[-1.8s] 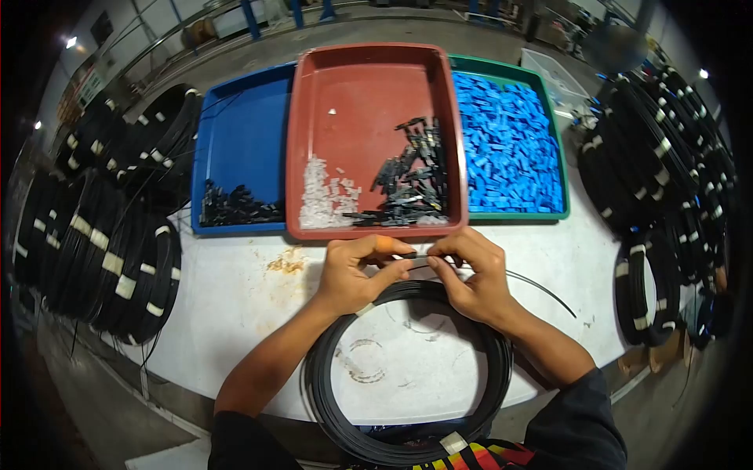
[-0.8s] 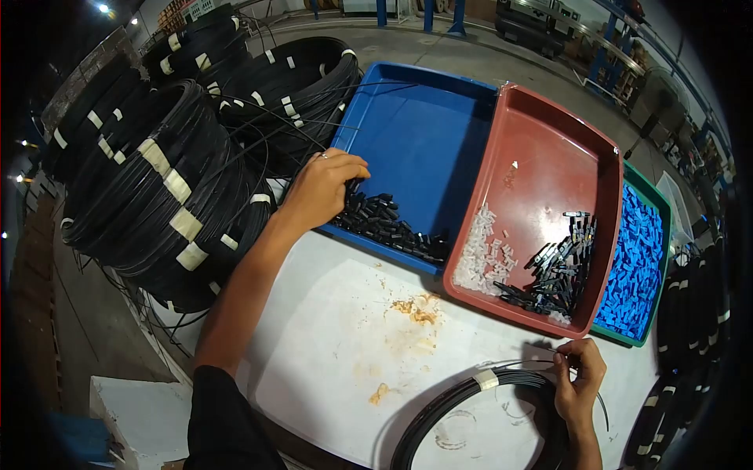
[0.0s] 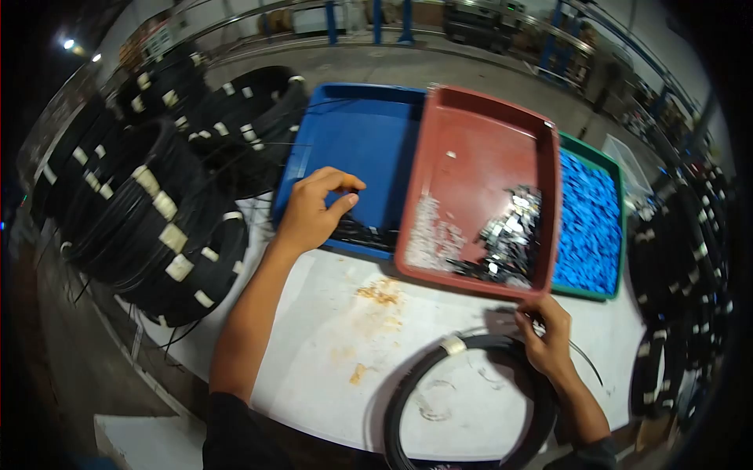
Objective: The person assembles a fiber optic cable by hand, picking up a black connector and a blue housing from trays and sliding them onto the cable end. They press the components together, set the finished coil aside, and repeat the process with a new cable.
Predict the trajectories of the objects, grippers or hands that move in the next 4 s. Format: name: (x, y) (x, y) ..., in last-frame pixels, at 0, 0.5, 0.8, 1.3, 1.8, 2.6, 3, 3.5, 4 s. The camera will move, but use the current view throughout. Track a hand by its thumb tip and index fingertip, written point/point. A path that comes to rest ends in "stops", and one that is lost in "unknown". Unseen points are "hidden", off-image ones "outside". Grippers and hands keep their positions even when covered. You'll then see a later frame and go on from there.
black cable coil: (471, 409) (484, 418) (491, 414) (493, 411) (490, 415) (497, 395) (497, 390) (495, 382) (498, 382)
small black connector boot: (353, 192) (513, 307) (519, 317) (519, 324) (521, 333) (528, 338) hidden hidden hidden
left hand: (354, 200)/(360, 186) (511, 316)/(514, 302) (513, 325)/(516, 311) (513, 330)/(516, 320) (517, 339)/(524, 325) (515, 339)/(517, 334) (483, 270)/(488, 263) (484, 270)/(495, 260) (476, 265)/(478, 256)
right hand: (519, 317)/(522, 314) (543, 309)/(541, 312) (540, 323)/(540, 322) (537, 329)/(538, 328) (528, 338)/(534, 329) (524, 343)/(531, 329) (527, 345)/(526, 334) (525, 340)/(525, 331) (525, 339)/(525, 333)

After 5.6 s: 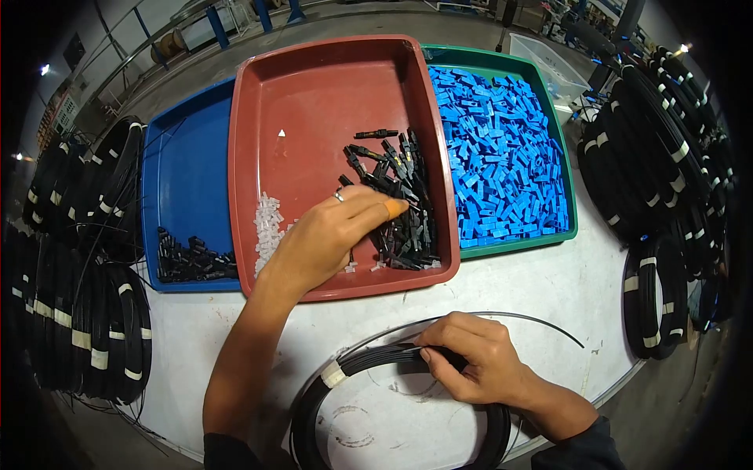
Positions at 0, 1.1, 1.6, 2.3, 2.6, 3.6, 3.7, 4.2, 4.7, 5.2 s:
black cable coil: (400, 423) (398, 430) (404, 434) (400, 436) (403, 435) (399, 434) (402, 438) (399, 444) stops
black fiber connector: hidden hidden hidden hidden hidden (354, 183) (355, 244) (376, 330) (381, 345) (404, 364)
left hand: (368, 227)/(398, 207) (373, 247)/(376, 238) (368, 250)/(372, 243) (349, 260)/(359, 224) (374, 270)/(368, 242) (370, 182)/(383, 150) (367, 253)/(385, 205) (387, 345)/(391, 314) (394, 350)/(373, 317) (396, 364)/(389, 362)
right hand: (428, 355)/(423, 344) (428, 353)/(422, 344) (430, 354)/(423, 345) (427, 355)/(424, 346) (428, 354)/(424, 345) (431, 350)/(425, 341) (432, 346)/(429, 338) (434, 343)/(427, 332) (435, 340)/(431, 329) (432, 361)/(429, 352)

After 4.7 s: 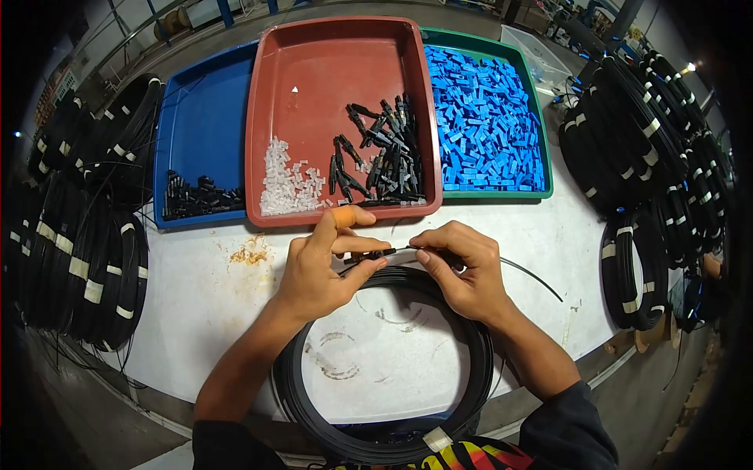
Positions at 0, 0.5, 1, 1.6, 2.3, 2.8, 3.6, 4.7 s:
black fiber connector: (372, 255) (392, 272) (393, 275) (380, 268) (391, 267) (397, 270) (400, 276) (404, 281)
left hand: (383, 264)/(366, 225) (384, 278)/(379, 261) (384, 279)/(377, 267) (393, 281)/(385, 248) (385, 275)/(374, 268) (386, 278)/(378, 269) (391, 283)/(383, 273) (396, 286)/(385, 289)
right hand: (420, 254)/(417, 243) (417, 272)/(414, 266) (414, 278)/(409, 269) (421, 273)/(413, 261) (431, 271)/(420, 252) (421, 284)/(413, 270) (419, 278)/(415, 264) (413, 286)/(415, 272)

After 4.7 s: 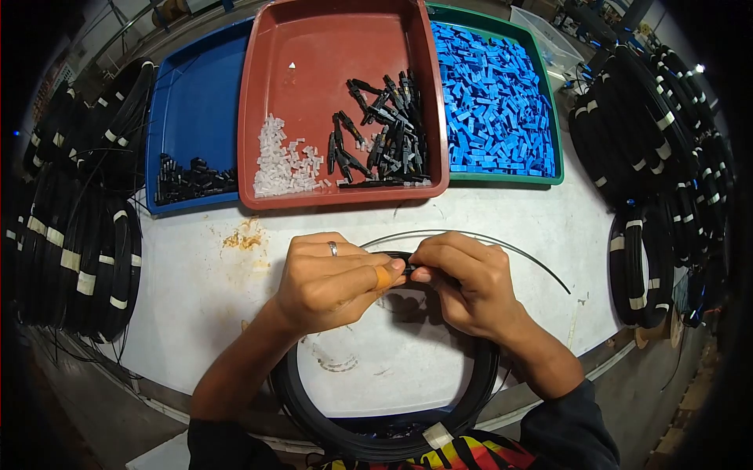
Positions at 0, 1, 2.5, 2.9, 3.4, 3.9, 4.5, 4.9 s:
black cable coil: (384, 357) (384, 357) (383, 358) (383, 360) (383, 359) (384, 359) (376, 347) (370, 339)
black fiber connector: (407, 269) (409, 271) (387, 262) (385, 255) (385, 260) (382, 255) (399, 258) (400, 257)
left hand: (399, 275)/(386, 278) (393, 276)/(397, 278) (386, 270)/(370, 230) (380, 261)/(357, 215) (382, 262)/(365, 233) (380, 263)/(369, 211) (273, 161)/(275, 149) (294, 167)/(292, 156)
right hand: (417, 274)/(419, 259) (421, 271)/(419, 255) (437, 285)/(397, 257) (436, 271)/(399, 248) (437, 281)/(396, 253) (433, 265)/(399, 247) (425, 262)/(408, 241) (422, 262)/(409, 244)

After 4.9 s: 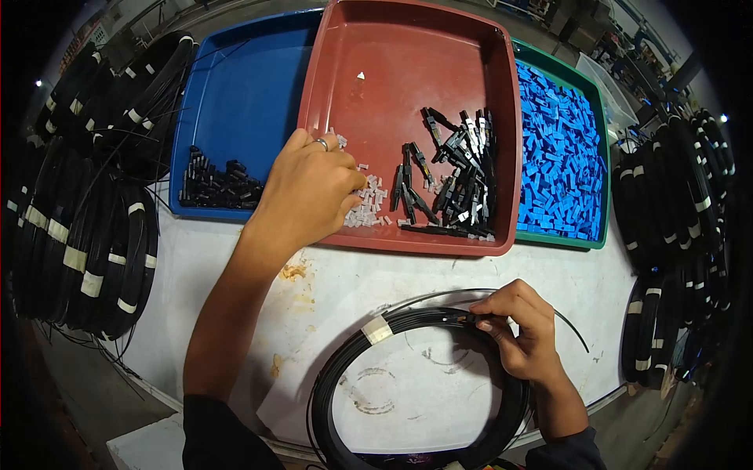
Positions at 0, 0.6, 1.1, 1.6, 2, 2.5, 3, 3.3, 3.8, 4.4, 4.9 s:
black cable coil: (420, 394) (421, 395) (421, 395) (427, 415) (430, 423) (432, 417) stops
black fiber connector: (460, 317) (461, 316) (459, 316) (484, 296) (481, 302) (469, 315) (470, 316) (468, 318) (461, 322) (453, 342) (452, 348)
small translucent white cap: hidden hidden hidden (427, 255) (451, 295) (446, 313) (449, 315) (448, 317) (439, 319) hidden hidden
left hand: (355, 198)/(355, 185) (361, 192)/(363, 186) (360, 191)/(361, 184) (417, 260)/(414, 251) (441, 307)/(444, 290) (440, 318)/(443, 303) (440, 323)/(445, 309) (441, 323)/(443, 311) (438, 323)/(441, 308) (438, 370)/(458, 327) (428, 360)/(457, 337)
right hand: (479, 323)/(474, 307) (478, 321)/(474, 307) (479, 321)/(474, 307) (500, 308)/(496, 295) (505, 307)/(502, 296) (492, 322)/(495, 310) (492, 323)/(494, 310) (489, 324)/(492, 312) (484, 330)/(485, 320) (486, 338)/(478, 331) (486, 348)/(473, 340)

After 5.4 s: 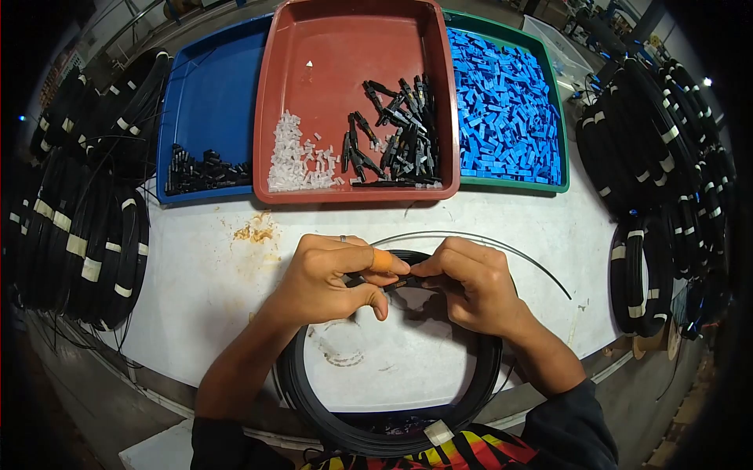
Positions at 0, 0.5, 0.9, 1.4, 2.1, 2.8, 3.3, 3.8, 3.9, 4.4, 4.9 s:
black cable coil: (389, 352) (389, 354) (414, 354) (433, 338) (438, 306) (407, 358) (382, 359) (391, 358) stops
black fiber connector: (401, 282) (401, 281) (394, 280) (384, 287) (388, 282) (391, 268) (401, 261) (393, 260) (395, 263) (399, 275) (397, 267)
blue connector housing: hidden hidden hidden hidden hidden (401, 149) (350, 225) (376, 258) (380, 261) (386, 273) (385, 261)
left hand: (388, 300)/(402, 267) (391, 310)/(400, 262) (329, 296)/(370, 224) (453, 190)/(441, 171) (513, 134)/(519, 123) (396, 154)/(411, 140) (352, 229)/(343, 211) (393, 273)/(391, 250) (395, 276)/(394, 254) (398, 284)/(401, 258) (396, 279)/(382, 221)
right hand: (442, 288)/(422, 272) (439, 286)/(418, 269) (432, 299)/(416, 266) (418, 298)/(411, 273) (422, 294)/(405, 263) (434, 286)/(414, 254) (426, 273)/(407, 250) (437, 284)/(406, 258) (441, 281)/(410, 260) (443, 296)/(407, 276) (440, 298)/(406, 269)

